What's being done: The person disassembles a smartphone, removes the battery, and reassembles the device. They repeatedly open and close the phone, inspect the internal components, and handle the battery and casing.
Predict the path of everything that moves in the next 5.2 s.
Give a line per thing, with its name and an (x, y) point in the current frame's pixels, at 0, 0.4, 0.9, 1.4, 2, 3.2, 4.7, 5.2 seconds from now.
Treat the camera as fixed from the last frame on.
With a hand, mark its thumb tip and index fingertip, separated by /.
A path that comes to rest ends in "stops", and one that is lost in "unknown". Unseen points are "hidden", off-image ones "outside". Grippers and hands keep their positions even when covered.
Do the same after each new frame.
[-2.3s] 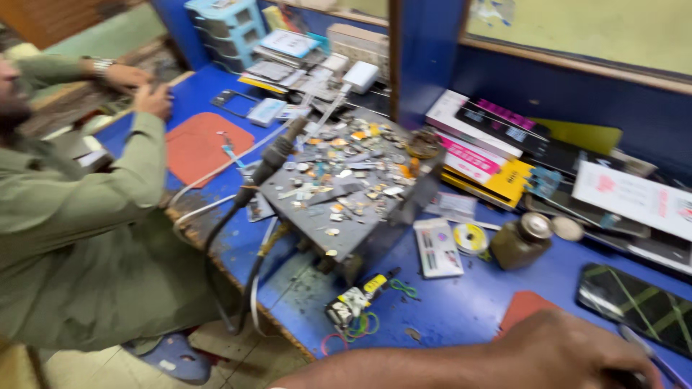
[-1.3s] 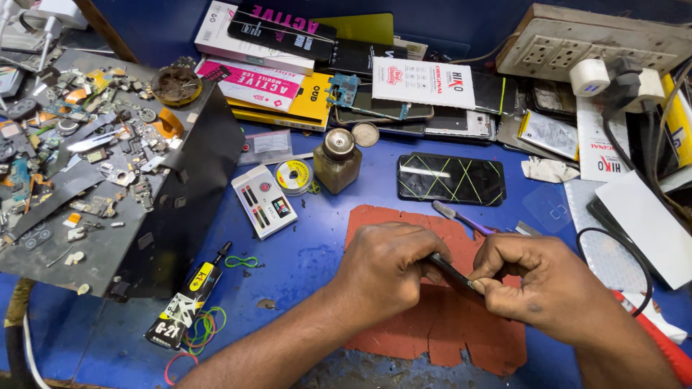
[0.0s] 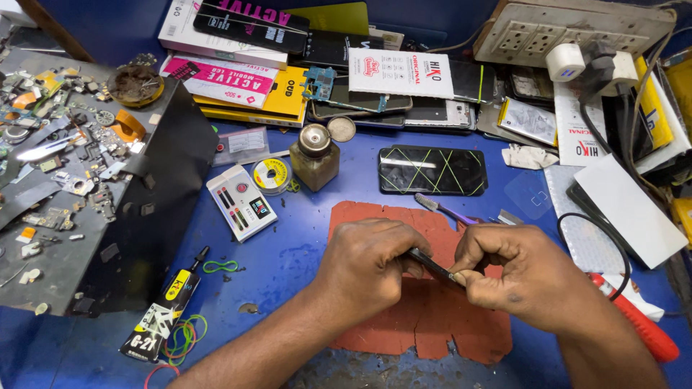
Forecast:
black smartphone with exposed battery: (432, 267) (431, 267) (432, 268) (432, 267) (420, 241) (427, 188) (373, 194) (361, 202)
black charging cable: (605, 228) (605, 228) (605, 228) (605, 228) (605, 228) hidden (610, 186) (584, 210)
right hand: (466, 284)/(471, 284) (465, 283)/(470, 283) (464, 284)/(469, 283) (464, 283)/(470, 283) (456, 266)/(444, 243) (450, 208)/(451, 187) (487, 207)/(485, 191) (454, 228)/(462, 224)

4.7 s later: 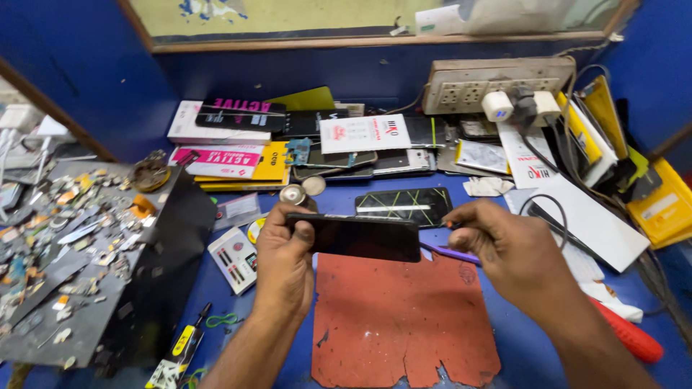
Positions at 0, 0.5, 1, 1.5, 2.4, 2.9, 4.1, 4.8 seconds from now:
black smartphone with exposed battery: (355, 237) (345, 245) (344, 244) (355, 247) (363, 242) (372, 244) (396, 241) (414, 281)
black charging cable: (552, 200) (524, 222) (523, 223) (516, 222) (507, 210) (505, 207) (515, 197) (512, 219)
left hand: (307, 218)/(306, 215) (295, 226)/(296, 224) (298, 229)/(296, 224) (317, 229)/(310, 229) (325, 227)/(318, 224) (333, 229)/(327, 230) (359, 238)/(350, 222) (369, 268)/(370, 266)
right hand: (457, 233)/(452, 220) (425, 255)/(430, 250) (438, 259)/(426, 255) (432, 253)/(428, 250) (429, 256)/(430, 240) (435, 262)/(435, 241) (445, 252)/(444, 237) (430, 313)/(421, 273)

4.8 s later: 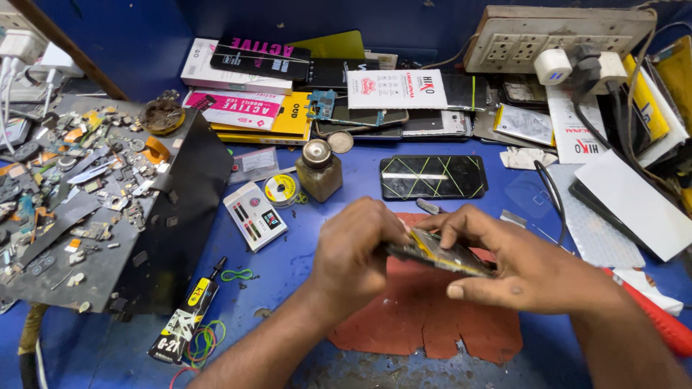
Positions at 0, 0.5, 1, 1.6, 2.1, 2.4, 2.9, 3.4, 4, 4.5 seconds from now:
black smartphone with exposed battery: (438, 253) (430, 217) (415, 226) (417, 225) (414, 225) (416, 223) (421, 231) (427, 225) (413, 262) (414, 278)
black charging cable: (555, 197) (600, 188) (586, 183) (586, 183) (588, 185) (592, 185) (597, 190) (584, 201) (497, 348) (494, 361)
left hand: (390, 236)/(394, 234) (364, 201)/(374, 170) (392, 204)/(396, 209) (392, 203)/(399, 209) (378, 195)/(399, 207) (386, 201)/(404, 205) (394, 208)/(418, 202) (400, 239)/(406, 178) (357, 216)/(436, 220) (363, 232)/(443, 247)
right hand: (450, 286)/(444, 245) (446, 258)/(443, 206) (427, 263)/(424, 222) (426, 263)/(399, 235) (431, 266)/(399, 233) (434, 261)/(405, 231) (426, 267)/(404, 227) (424, 263)/(416, 211) (439, 239)/(448, 199) (434, 253)/(444, 220)

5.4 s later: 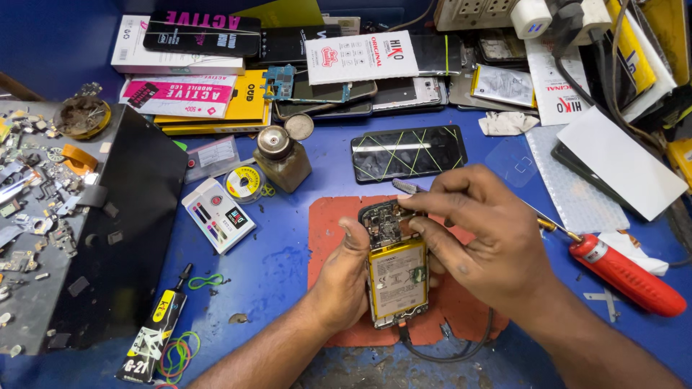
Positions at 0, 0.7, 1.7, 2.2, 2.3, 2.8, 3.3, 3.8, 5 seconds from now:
left hand: (340, 220)/(423, 230) (349, 215)/(426, 235) (360, 222)/(423, 233) (363, 220)/(423, 234) (365, 222)/(421, 233) (366, 224)/(416, 233) (371, 225)/(418, 232) (359, 210)/(428, 211) (381, 234)/(416, 204)
right hand: (415, 228)/(409, 200) (434, 223)/(422, 197) (426, 238)/(428, 195) (426, 239)/(430, 186) (427, 238)/(431, 187) (424, 236)/(432, 184) (428, 233)/(445, 194) (465, 193)/(470, 175) (432, 218)/(434, 207)

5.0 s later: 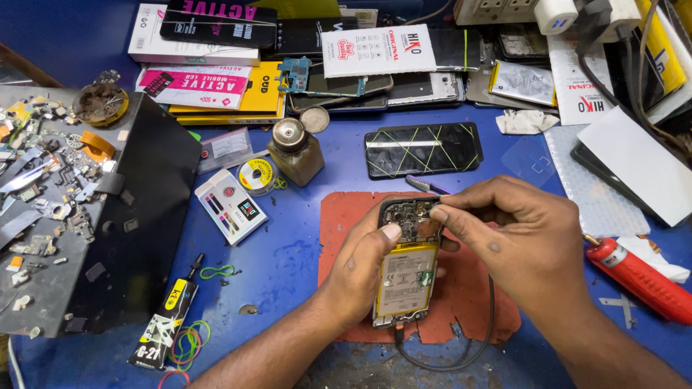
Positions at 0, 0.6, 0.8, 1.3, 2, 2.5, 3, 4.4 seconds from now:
black smartphone with exposed battery: (407, 263) (407, 266) (407, 266) (405, 266) (403, 260) (396, 264) (404, 273) (392, 259)
left hand: (393, 231)/(428, 202) (395, 227)/(428, 200) (393, 227)/(423, 198) (389, 226)/(417, 188) (382, 222)/(402, 170) (421, 239)/(418, 181) (430, 251)/(428, 190) (407, 220)/(402, 169)
right hand: (444, 217)/(447, 205) (439, 218)/(444, 210) (437, 219)/(443, 213) (433, 214)/(432, 192) (426, 224)/(424, 217) (426, 231)/(427, 225) (439, 218)/(432, 222) (431, 226)/(412, 194)

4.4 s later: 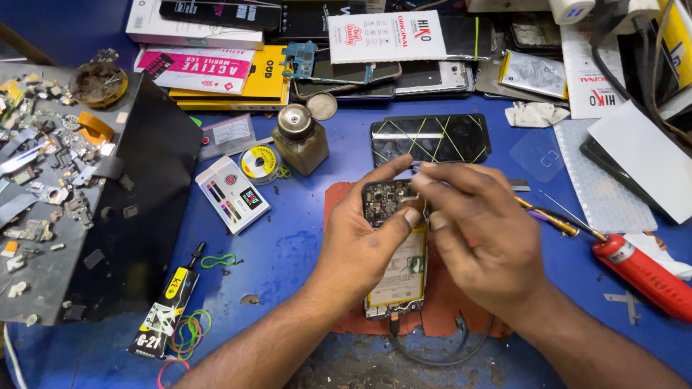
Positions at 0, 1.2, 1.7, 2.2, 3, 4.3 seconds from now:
black smartphone with exposed battery: (396, 251) (418, 197) (411, 215) (413, 197) (420, 201) (401, 196)
black charging cable: (479, 345) (525, 137) stops
left hand: (412, 212)/(408, 160) (400, 187)/(397, 153) (396, 204)/(382, 193) (381, 184)/(361, 177) (379, 198)/(364, 191) (385, 184)/(348, 186)
right hand: (436, 218)/(420, 185) (440, 223)/(427, 174) (441, 236)/(414, 198) (447, 227)/(440, 199) (455, 218)/(447, 199) (445, 221)/(436, 184)

